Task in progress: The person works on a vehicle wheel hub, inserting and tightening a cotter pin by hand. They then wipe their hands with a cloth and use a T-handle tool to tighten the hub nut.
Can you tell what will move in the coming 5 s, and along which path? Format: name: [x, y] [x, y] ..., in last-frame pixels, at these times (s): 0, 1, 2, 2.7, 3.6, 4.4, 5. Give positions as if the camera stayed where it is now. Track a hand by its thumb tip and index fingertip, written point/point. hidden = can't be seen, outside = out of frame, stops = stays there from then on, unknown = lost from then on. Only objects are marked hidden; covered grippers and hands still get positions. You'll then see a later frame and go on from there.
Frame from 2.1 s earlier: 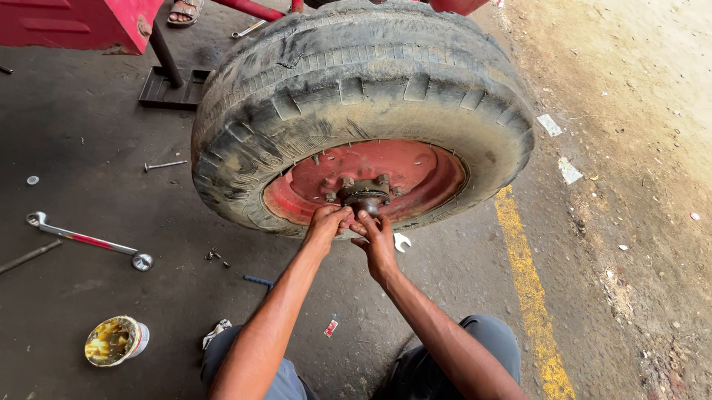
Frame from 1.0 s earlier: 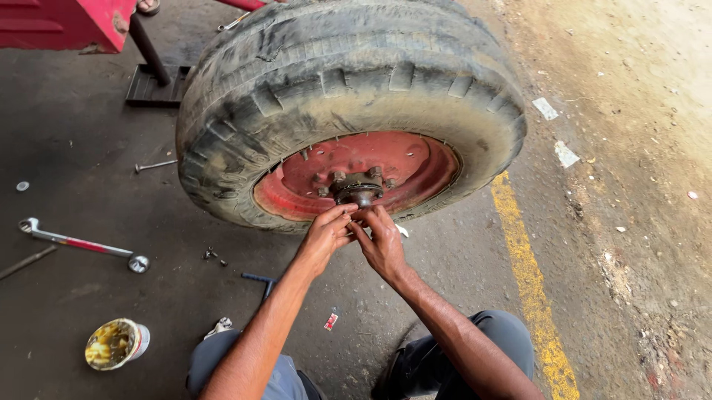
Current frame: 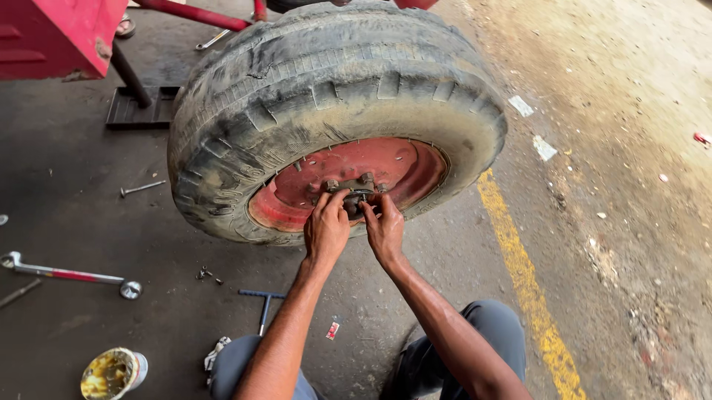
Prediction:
left hand: [341, 206]/[345, 190] [339, 204]/[342, 198] [337, 206]/[339, 199] [335, 206]/[337, 200] [263, 262]/[269, 254] [203, 288]/[202, 283] [203, 296]/[200, 297]
right hand: [363, 202]/[371, 200] [355, 199]/[364, 203] [358, 200]/[373, 203] [362, 196]/[370, 200] [300, 245]/[306, 256] [210, 284]/[213, 283] [211, 291]/[213, 287]

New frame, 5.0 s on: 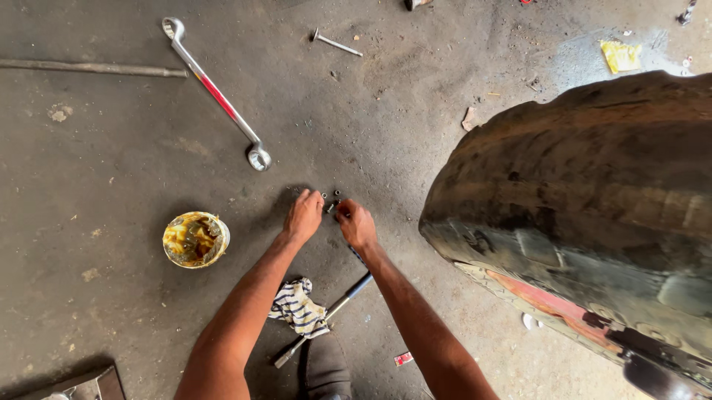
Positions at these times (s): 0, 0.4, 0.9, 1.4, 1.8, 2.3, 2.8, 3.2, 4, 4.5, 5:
small dark bolt with washer: [339, 214] [348, 221] [395, 250] [500, 329] outside outside [578, 340] [574, 320] [580, 326] [571, 315] [570, 318]
left hand: [322, 203]/[320, 202] [323, 203]/[319, 196] [387, 242]/[383, 246] [464, 308]/[469, 301] outside/[608, 393] outside [579, 359]/[577, 349] [599, 342]/[579, 329] [601, 334]/[577, 318] [612, 340]/[586, 326] [612, 326]/[580, 308]
right hand: [339, 213]/[341, 208] [349, 220]/[349, 218] [389, 256]/[393, 248] [514, 339]/[513, 329] outside outside [583, 353]/[574, 340] [579, 327]/[573, 318] [581, 331]/[577, 325] [574, 322]/[573, 315] [573, 323]/[568, 318]

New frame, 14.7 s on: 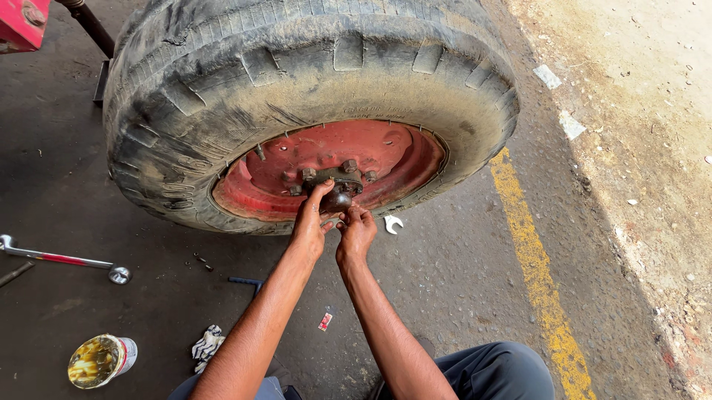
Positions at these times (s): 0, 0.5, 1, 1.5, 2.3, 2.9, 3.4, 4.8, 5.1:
left hand: [327, 184]/[334, 191] [328, 185]/[332, 189] [328, 185]/[334, 190] [340, 198]/[331, 201] stops

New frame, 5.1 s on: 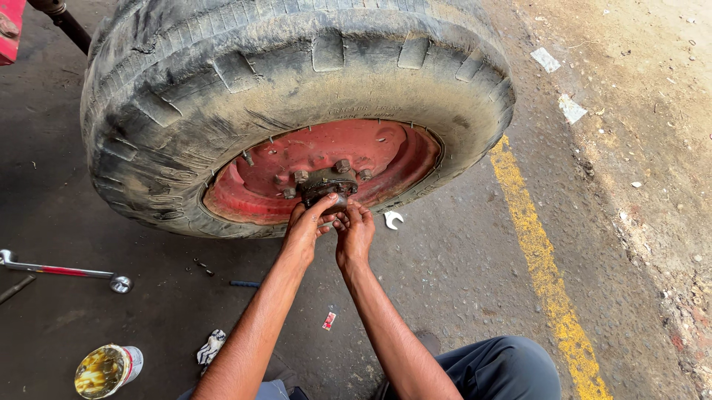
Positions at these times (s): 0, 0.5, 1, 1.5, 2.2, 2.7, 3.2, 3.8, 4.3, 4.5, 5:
small dark bolt with washer: [349, 201] [349, 204] [353, 198] [351, 219] hidden hidden hidden [349, 234] [333, 218] [327, 214] [326, 212]
left hand: [331, 198]/[328, 201] [332, 198]/[331, 202] [327, 198]/[326, 205] [317, 221]/[315, 214] [296, 333]/[291, 310] [274, 252]/[279, 235] [280, 239]/[288, 218] [312, 219]/[312, 213] [313, 207]/[311, 217] stops
right hand: [353, 204]/[351, 204] [350, 207]/[345, 206] [357, 199]/[346, 207] [355, 217]/[350, 221] [388, 276]/[391, 282] unknown

